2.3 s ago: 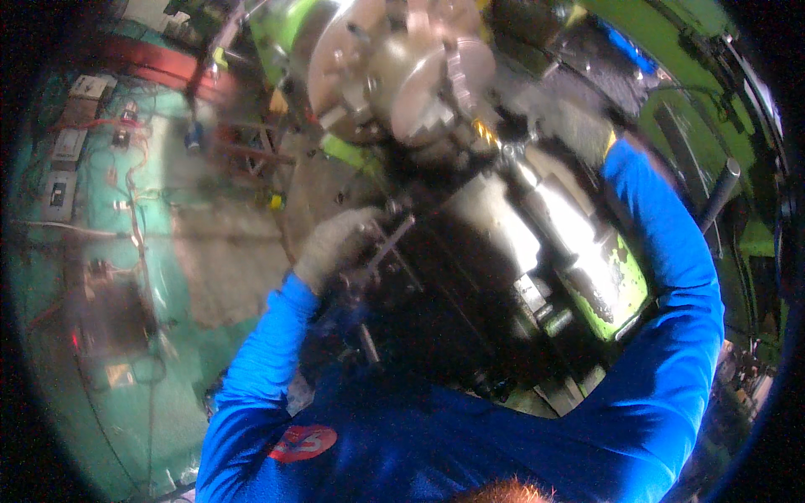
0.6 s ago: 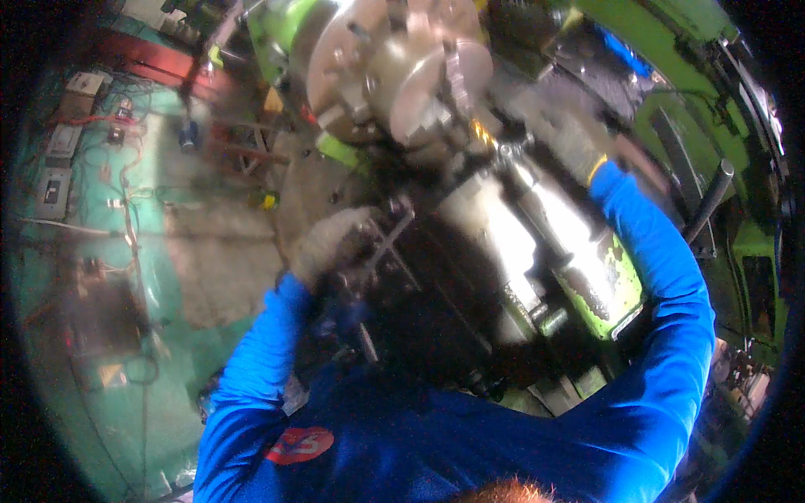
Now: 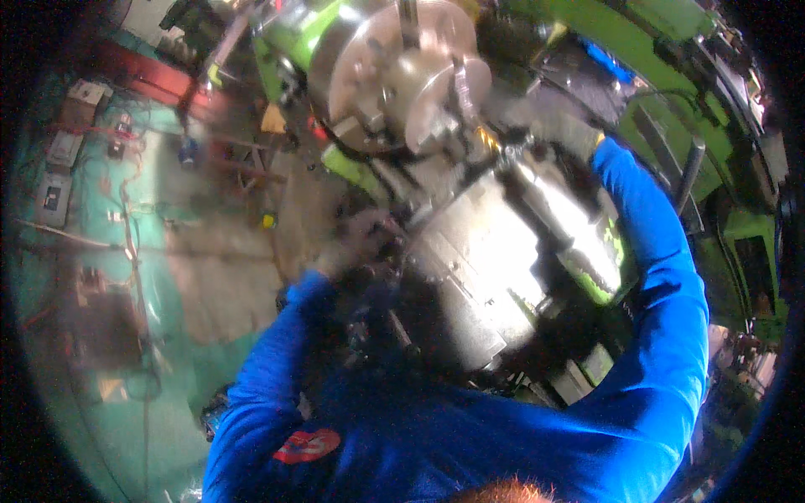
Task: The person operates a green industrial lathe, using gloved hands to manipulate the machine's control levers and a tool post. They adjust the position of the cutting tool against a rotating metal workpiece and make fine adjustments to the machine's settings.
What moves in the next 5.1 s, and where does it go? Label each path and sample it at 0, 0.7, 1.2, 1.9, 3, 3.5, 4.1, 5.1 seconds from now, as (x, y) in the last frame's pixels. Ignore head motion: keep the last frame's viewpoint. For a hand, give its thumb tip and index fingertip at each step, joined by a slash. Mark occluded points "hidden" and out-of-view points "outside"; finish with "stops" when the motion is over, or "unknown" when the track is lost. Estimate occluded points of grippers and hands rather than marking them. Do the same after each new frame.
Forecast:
small steel wrench: hidden (520, 176) (486, 209) (480, 213) (487, 210) (485, 201) (484, 201) (496, 200)
left hand: (394, 229)/(394, 220) (476, 165)/(480, 162) (502, 134)/(516, 152) (473, 207)/(494, 201) (475, 211)/(493, 201) (496, 197)/(503, 187) (506, 186)/(501, 191) (489, 200)/(508, 191)
right hand: (525, 123)/(517, 125) (515, 197)/(506, 195) (478, 221)/(476, 210) (481, 220)/(485, 203) (492, 216)/(495, 207) (480, 202)/(490, 207) (482, 203)/(488, 203) (468, 215)/(483, 208)

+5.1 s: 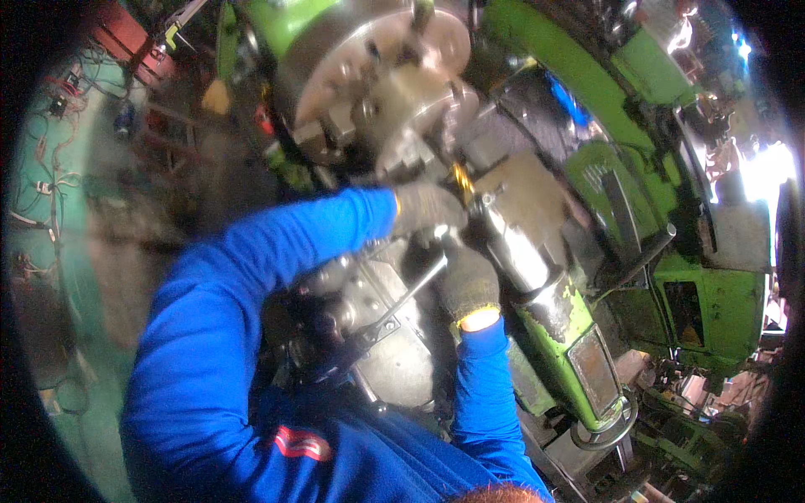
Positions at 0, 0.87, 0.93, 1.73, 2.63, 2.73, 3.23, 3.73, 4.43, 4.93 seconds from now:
small steel wrench: (450, 236) (577, 242) (573, 245) (574, 244) (573, 245) (572, 245) (569, 235) (577, 256) (570, 250) (571, 245)
left hand: (438, 231)/(459, 224) (440, 232)/(453, 225) (440, 233)/(457, 226) (468, 184)/(467, 188) (425, 211)/(439, 207) (423, 215)/(439, 206) (417, 233)/(435, 229) (438, 249)/(453, 251) (411, 246)/(434, 239) (413, 241)/(435, 234)
right hand: (428, 256)/(442, 248) (569, 254)/(581, 247) (567, 254)/(581, 245) (568, 255)/(583, 247) (567, 256)/(581, 244) (569, 256)/(582, 246) (556, 250)/(573, 243) (564, 264)/(579, 256) (560, 257)/(579, 252) (574, 262)/(578, 251)

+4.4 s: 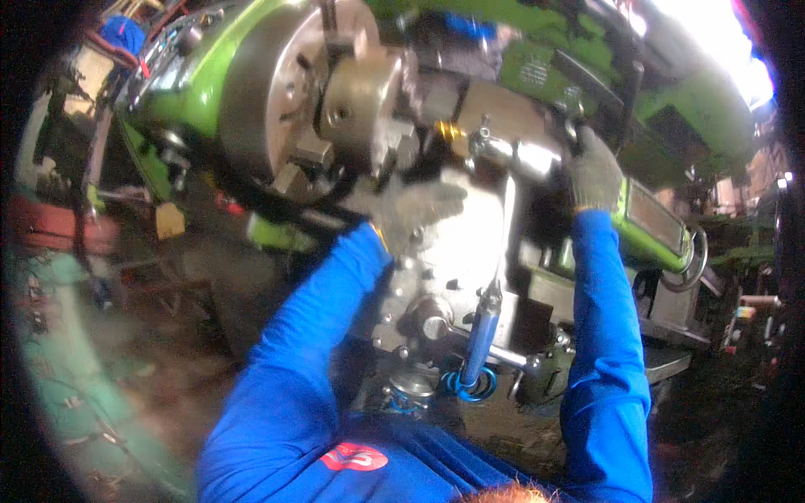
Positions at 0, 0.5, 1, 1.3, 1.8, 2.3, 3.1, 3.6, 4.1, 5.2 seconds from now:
small steel wrench: (572, 136) (572, 131) (587, 144) (583, 152) (591, 150) (577, 148) (583, 151) (586, 153) (544, 137) hidden
left hand: (445, 217)/(460, 199) (444, 213)/(457, 195) (456, 174)/(461, 160) (460, 169)/(468, 159) (483, 171)/(474, 177) (469, 163)/(477, 177) (490, 142)/(499, 133) (488, 148)/(492, 121) (293, 40)/(276, 16) (302, 35)/(285, 17)
right hand: (569, 147)/(580, 134) (584, 143)/(580, 133) (583, 154)/(590, 147) (583, 156)/(590, 143) (583, 158)/(596, 144) (572, 159)/(583, 156) (581, 150)/(588, 147) (580, 152)/(593, 142) (542, 140)/(542, 132) (494, 158)/(517, 149)

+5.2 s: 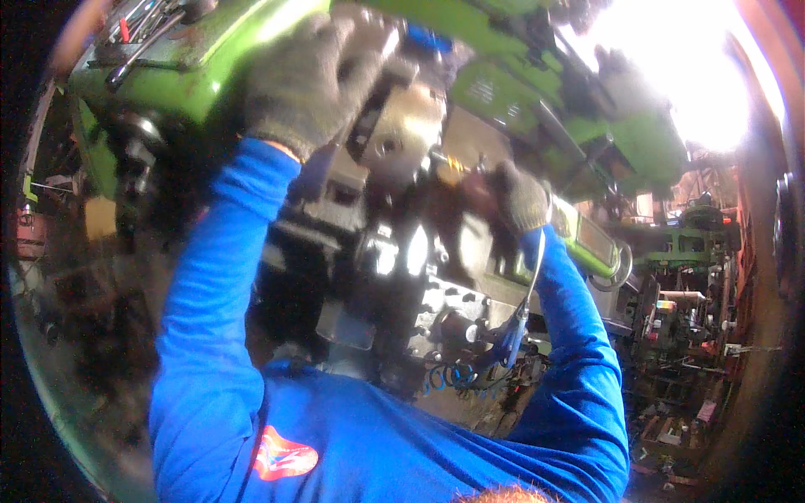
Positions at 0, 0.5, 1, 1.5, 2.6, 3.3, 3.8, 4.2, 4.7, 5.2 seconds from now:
left hand: (366, 55)/(345, 24) (348, 55)/(341, 25) (346, 56)/(335, 29) (351, 54)/(335, 26) (354, 53)/(335, 24) (349, 52)/(333, 25) (335, 54)/(324, 27) (357, 75)/(356, 22) (343, 59)/(297, 17) (347, 63)/(305, 23)
right hand: (481, 190)/(498, 183) (483, 160)/(489, 151) (482, 173)/(484, 167) (476, 180)/(474, 174) (476, 177)/(477, 178) (473, 182)/(478, 175) (478, 171)/(487, 171) (484, 237)/(476, 239) (424, 188)/(422, 191) (408, 185)/(405, 179)

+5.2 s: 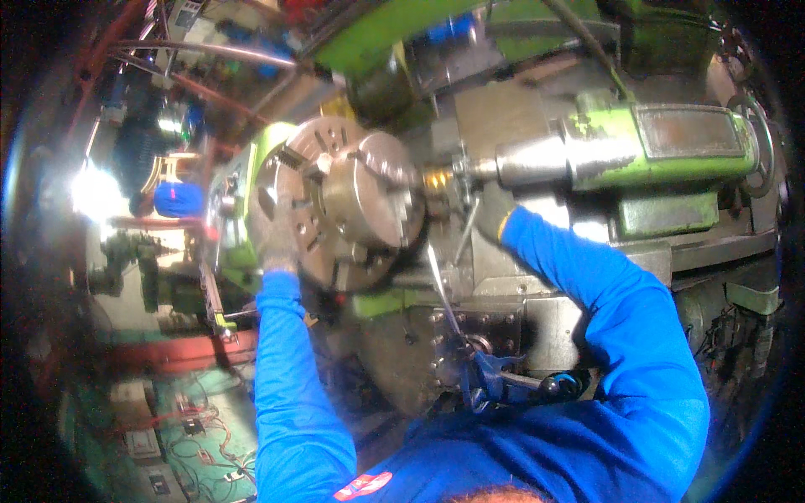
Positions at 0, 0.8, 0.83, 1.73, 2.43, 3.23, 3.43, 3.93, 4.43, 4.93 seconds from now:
small steel wrench: (468, 228) (465, 226) (465, 227) (501, 234) (451, 213) (477, 213) (502, 190) (607, 89) (625, 106) (620, 101)
left hand: (287, 193)/(259, 187) (290, 190)/(259, 184) (289, 190)/(259, 182) (286, 190)/(261, 181) (288, 191)/(258, 184) (288, 194)/(270, 184) (300, 177)/(282, 168) (401, 265)/(405, 258) (517, 195)/(518, 188) (502, 173)/(511, 171)
right hand: (457, 204)/(460, 196) (474, 207)/(482, 204) (474, 206)/(481, 203) (488, 208)/(482, 199) (456, 199)/(471, 202) (479, 216)/(479, 203) (478, 200)/(475, 195) (602, 103)/(610, 93) (619, 97)/(631, 91) (615, 94)/(630, 91)

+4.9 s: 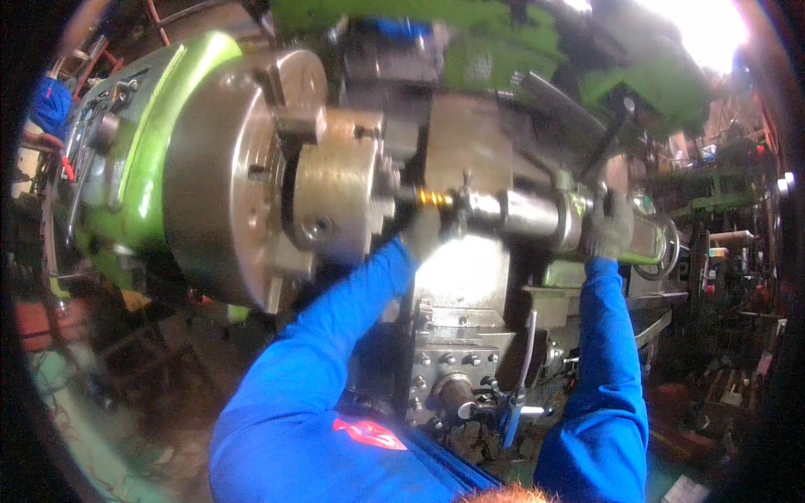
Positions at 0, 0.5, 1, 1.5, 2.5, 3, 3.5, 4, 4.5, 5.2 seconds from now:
gold-tipped cutting bit: (435, 197) (435, 197) (436, 199) (437, 198) (459, 212) (435, 198) (451, 199) (487, 230) (411, 276) outside
green lathe tailstock: (633, 235) (633, 235) (633, 235) (633, 235) (605, 228) (596, 218) (602, 217) (608, 216) (621, 244) (621, 244)
left hand: (452, 203)/(464, 205) (464, 223)/(468, 220) (446, 200)/(462, 207) (449, 206)/(459, 212) (438, 208)/(442, 204) (434, 202)/(433, 194) (427, 186)/(439, 190) (456, 219)/(460, 219) (391, 243)/(394, 228) (309, 435)/(311, 421)
right hand: (599, 191)/(605, 191) (603, 191)/(608, 189) (602, 192)/(608, 189) (604, 190)/(608, 191) (667, 230)/(680, 241) (666, 234)/(675, 239) unknown

